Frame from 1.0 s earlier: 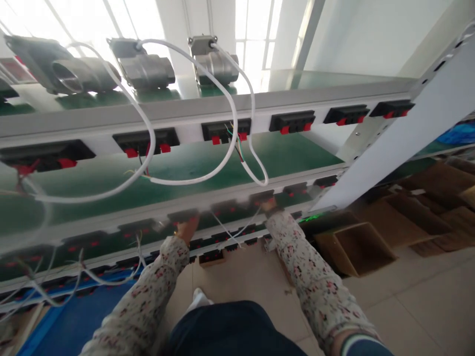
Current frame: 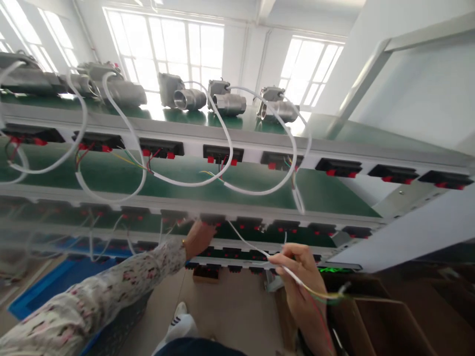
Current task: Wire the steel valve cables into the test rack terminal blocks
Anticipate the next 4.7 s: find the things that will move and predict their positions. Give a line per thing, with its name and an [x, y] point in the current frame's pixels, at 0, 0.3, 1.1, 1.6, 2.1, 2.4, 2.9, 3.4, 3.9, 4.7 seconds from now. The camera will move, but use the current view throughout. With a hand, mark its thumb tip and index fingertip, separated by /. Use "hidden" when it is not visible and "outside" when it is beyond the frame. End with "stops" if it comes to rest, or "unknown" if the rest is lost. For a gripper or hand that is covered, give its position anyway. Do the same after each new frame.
white valve cable with coloured wire ends: [260, 251] [224, 242] [223, 241] [218, 248] [215, 248] [213, 264] [209, 257] [208, 258] [210, 252] [214, 258]
right hand: [278, 265]/[270, 266] [227, 254]/[224, 274] [217, 259]/[219, 263] [215, 264]/[221, 269] [214, 267]/[219, 274] [213, 270]/[220, 273] [223, 234]/[222, 237] [219, 230]/[216, 235] [213, 229]/[210, 231] [271, 232]/[273, 230]

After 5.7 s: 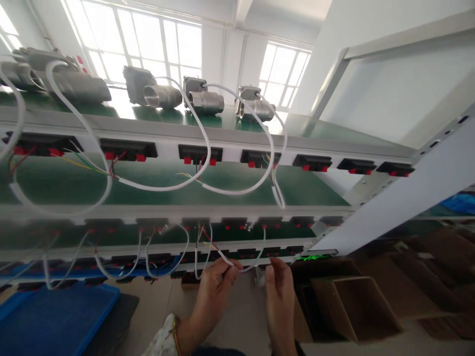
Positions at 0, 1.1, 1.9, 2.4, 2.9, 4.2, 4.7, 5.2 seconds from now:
white valve cable with coloured wire ends: [249, 268] [263, 250] [266, 248] [266, 241] [266, 238] [257, 250] [257, 250] hidden
left hand: [237, 264]/[243, 269] [237, 249]/[235, 255] [236, 249]/[235, 257] [236, 237]/[234, 244] [234, 226]/[227, 219] unknown

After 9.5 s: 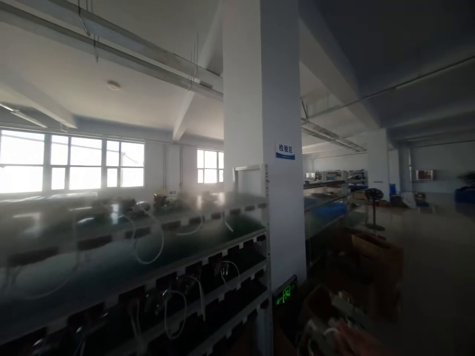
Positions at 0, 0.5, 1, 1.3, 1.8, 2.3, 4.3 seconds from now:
small steel valve with grey actuator: hidden [256, 187] [232, 184] [222, 188] [219, 195] [209, 207] [219, 200]
small steel valve with grey actuator: hidden [268, 198] [243, 190] [237, 197] [236, 199] [236, 199] [240, 196]
white valve cable with coloured wire ends: hidden [268, 207] [250, 212] [241, 214] [247, 206] [253, 211] [259, 188]
white valve cable with coloured wire ends: hidden [267, 215] [251, 212] [243, 210] [253, 209] [261, 208] [260, 205]

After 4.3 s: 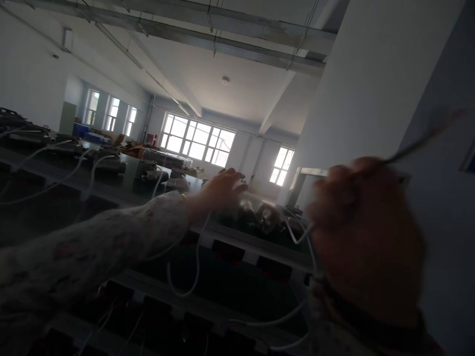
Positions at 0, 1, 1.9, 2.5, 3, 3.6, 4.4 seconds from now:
white valve cable with coloured wire ends: [298, 239] [270, 276] [277, 266] [274, 273] [278, 269] [277, 270] [286, 278]
left hand: [244, 189]/[243, 184] [187, 290]/[187, 298] [220, 300]/[223, 305] [222, 286]/[220, 293] [233, 281]/[228, 296] [222, 289]/[226, 286] [227, 285]/[223, 299]
right hand: [328, 183]/[309, 194] [205, 317]/[196, 321] [234, 288]/[234, 301] [227, 293]/[224, 289] [239, 302]/[243, 305] [246, 286]/[242, 299] [232, 294]/[232, 309]

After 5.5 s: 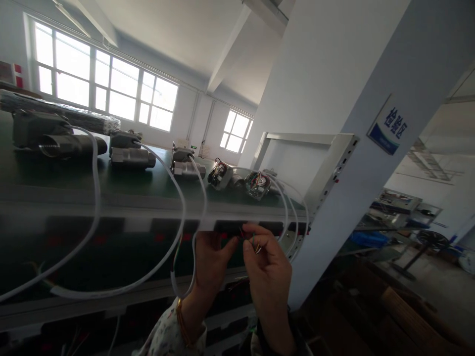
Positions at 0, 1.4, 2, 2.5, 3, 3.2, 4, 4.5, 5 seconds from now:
small steel valve with grey actuator: [225, 176] [225, 176] [248, 182] [235, 179] stops
small steel valve with grey actuator: [260, 186] [260, 186] [279, 192] [273, 186] stops
white valve cable with coloured wire ends: [285, 227] [286, 252] [290, 231] stops
white valve cable with coloured wire ends: [296, 232] [296, 232] [308, 265] [299, 242] [342, 228] [341, 230] [329, 230] [326, 225] [324, 225]
left hand: [239, 237]/[220, 219] [297, 255]/[308, 229] [277, 196]/[265, 181] [276, 267]/[272, 272] [320, 253]/[307, 241] [317, 251]/[307, 244] [306, 252]/[300, 256] [285, 234]/[274, 226] [280, 234]/[263, 220]
right hand: [247, 243]/[247, 249] [282, 193]/[281, 199] [297, 210]/[295, 196] [290, 297]/[288, 305] [318, 253]/[314, 262] [317, 258]/[313, 269] [303, 254]/[299, 260] [295, 239]/[293, 245] [290, 238]/[287, 241]

